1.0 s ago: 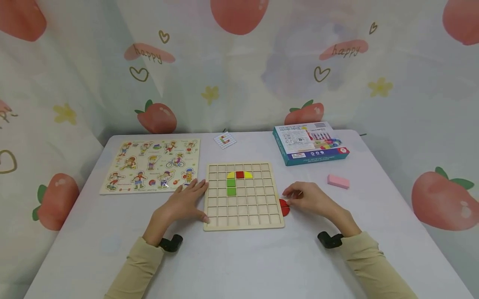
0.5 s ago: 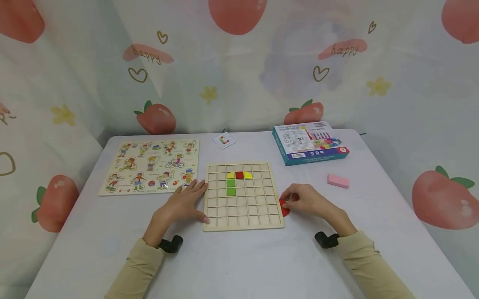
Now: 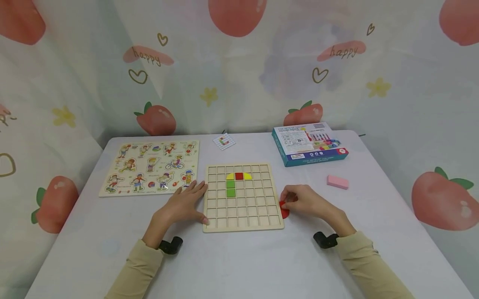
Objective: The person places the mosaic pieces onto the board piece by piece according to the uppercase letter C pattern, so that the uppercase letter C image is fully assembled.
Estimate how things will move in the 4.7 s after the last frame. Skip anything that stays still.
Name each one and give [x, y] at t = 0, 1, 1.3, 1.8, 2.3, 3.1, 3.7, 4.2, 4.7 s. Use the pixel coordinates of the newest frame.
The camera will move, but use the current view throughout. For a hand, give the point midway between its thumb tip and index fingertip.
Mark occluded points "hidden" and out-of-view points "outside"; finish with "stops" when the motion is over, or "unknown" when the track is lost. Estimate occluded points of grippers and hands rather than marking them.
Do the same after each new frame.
red quarter-circle mosaic piece: [282, 204] [262, 194] [254, 193] [240, 197] [233, 200] stops
right hand: [290, 203] [268, 192] [260, 193] [246, 195] [238, 198] [242, 199] [264, 200] [281, 201] [296, 197]

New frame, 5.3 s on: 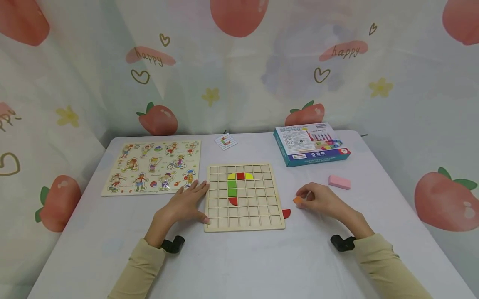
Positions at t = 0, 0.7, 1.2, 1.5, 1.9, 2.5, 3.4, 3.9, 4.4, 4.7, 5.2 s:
orange square mosaic piece: [298, 201] [292, 198] [275, 196] [261, 198] [252, 198] [242, 200] stops
red quarter-circle mosaic piece: [287, 213] [287, 213] [287, 213] [287, 213] [287, 213] [287, 213] [287, 213] [287, 213] [287, 212] [286, 212] [277, 201]
right hand: [305, 200] [300, 194] [284, 193] [271, 196] [261, 197] [251, 200] [270, 201] [288, 205] [293, 212] [293, 211] [285, 200]

